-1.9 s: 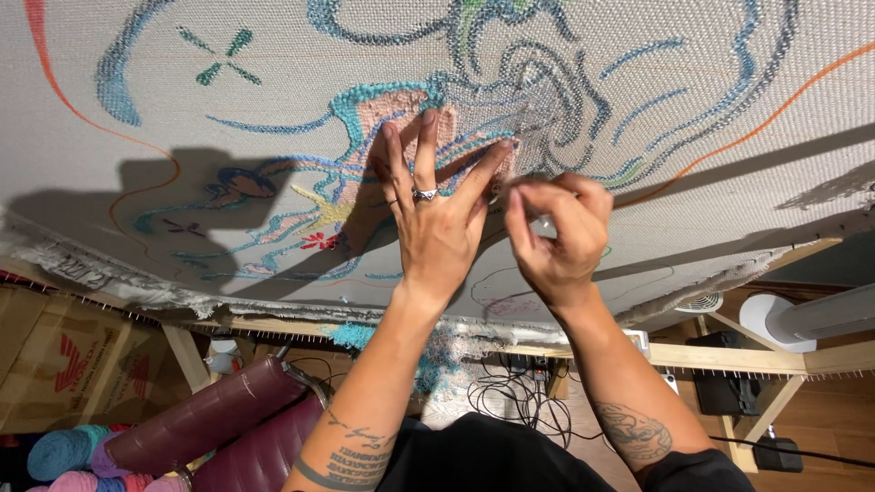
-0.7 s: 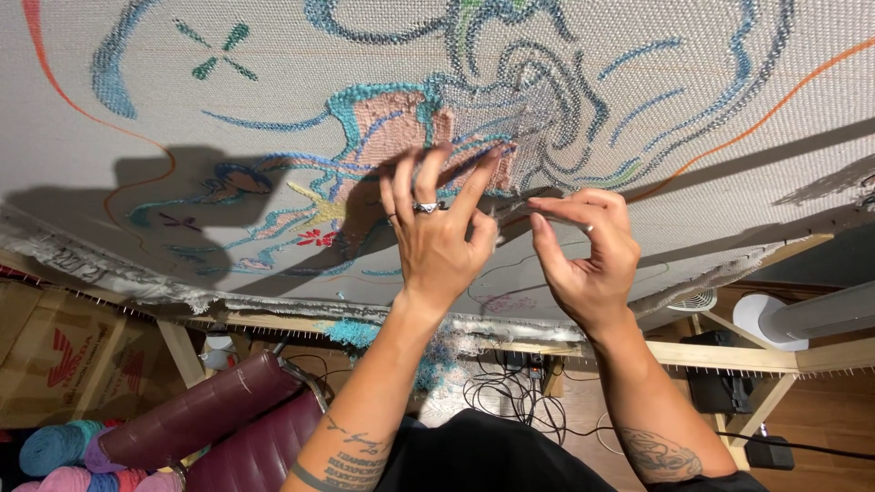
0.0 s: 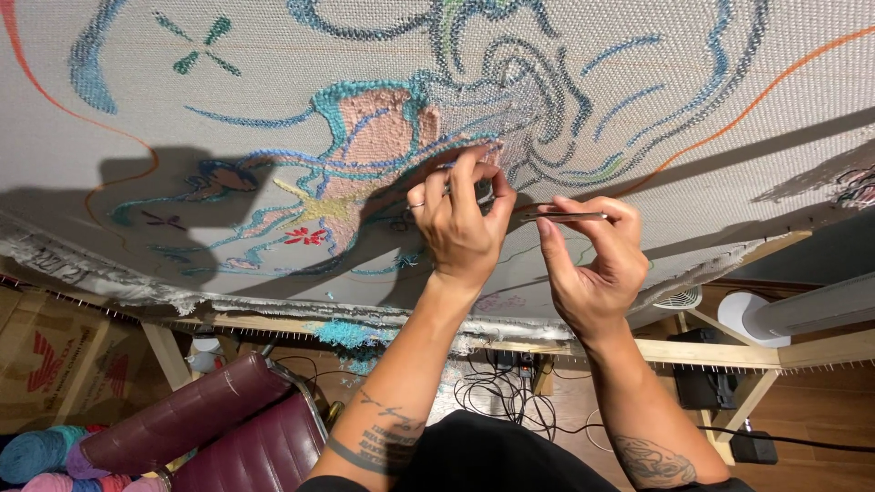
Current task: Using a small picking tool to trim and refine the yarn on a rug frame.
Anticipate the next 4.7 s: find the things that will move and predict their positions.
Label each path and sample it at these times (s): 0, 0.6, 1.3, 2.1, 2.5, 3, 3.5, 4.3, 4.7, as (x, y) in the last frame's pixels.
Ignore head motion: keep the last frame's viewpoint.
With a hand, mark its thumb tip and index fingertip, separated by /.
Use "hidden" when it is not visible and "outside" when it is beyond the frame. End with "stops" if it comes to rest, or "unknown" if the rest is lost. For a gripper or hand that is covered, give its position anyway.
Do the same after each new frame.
small metal tweezers: (563, 216) (523, 223) (514, 209) (540, 211) (512, 196) (522, 207) (513, 190) (515, 197) (510, 190)
left hand: (496, 171)/(484, 146) (485, 219)/(474, 213) (484, 187)/(499, 147) (481, 189)/(496, 149) (482, 187)/(498, 145) (483, 185)/(498, 145) stops
right hand: (540, 218)/(547, 210) (501, 209)/(510, 206) (494, 185)/(497, 189) (520, 182)/(525, 182) (491, 179)/(500, 175) (498, 197)/(505, 193) (499, 183)/(511, 179) (496, 189)/(506, 188) (496, 180)/(506, 181)

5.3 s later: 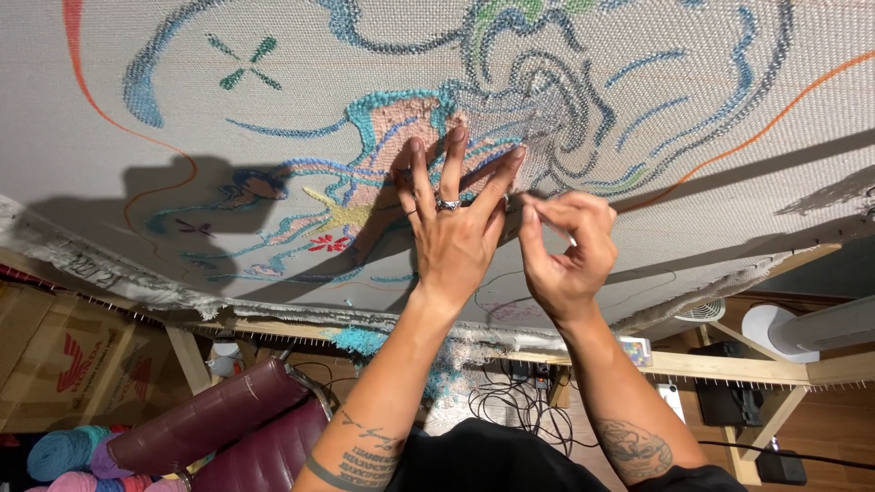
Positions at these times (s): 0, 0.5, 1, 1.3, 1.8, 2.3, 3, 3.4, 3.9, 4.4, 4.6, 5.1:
small metal tweezers: (545, 216) (539, 206) (547, 215) (542, 211) (553, 213) (575, 220) (594, 227) (583, 209) (529, 196) (500, 202) (500, 203) (506, 211)
small pale yarn tuft: hidden hidden hidden hidden (518, 198) (521, 201) (519, 198) (513, 231) (482, 207) hidden hidden hidden
left hand: (505, 193)/(527, 158) (505, 191)/(529, 158) (507, 193)/(529, 159) (507, 193)/(527, 160) (510, 204)/(523, 162) (526, 206)/(509, 171) (512, 195)/(508, 192) (501, 235)/(501, 227) (471, 213)/(462, 209) (479, 211)/(481, 184) (478, 204)/(485, 168) (486, 211)/(492, 170)
right hand: (529, 206)/(536, 206) (525, 198)/(536, 197) (530, 206)/(542, 204) (525, 201)/(538, 202) (536, 205)/(543, 208) (553, 215)/(560, 207) (573, 220)/(580, 213) (570, 202)/(578, 193) (516, 186)/(523, 180) (489, 191)/(496, 191) (490, 191)/(494, 193) (495, 199)/(502, 199)

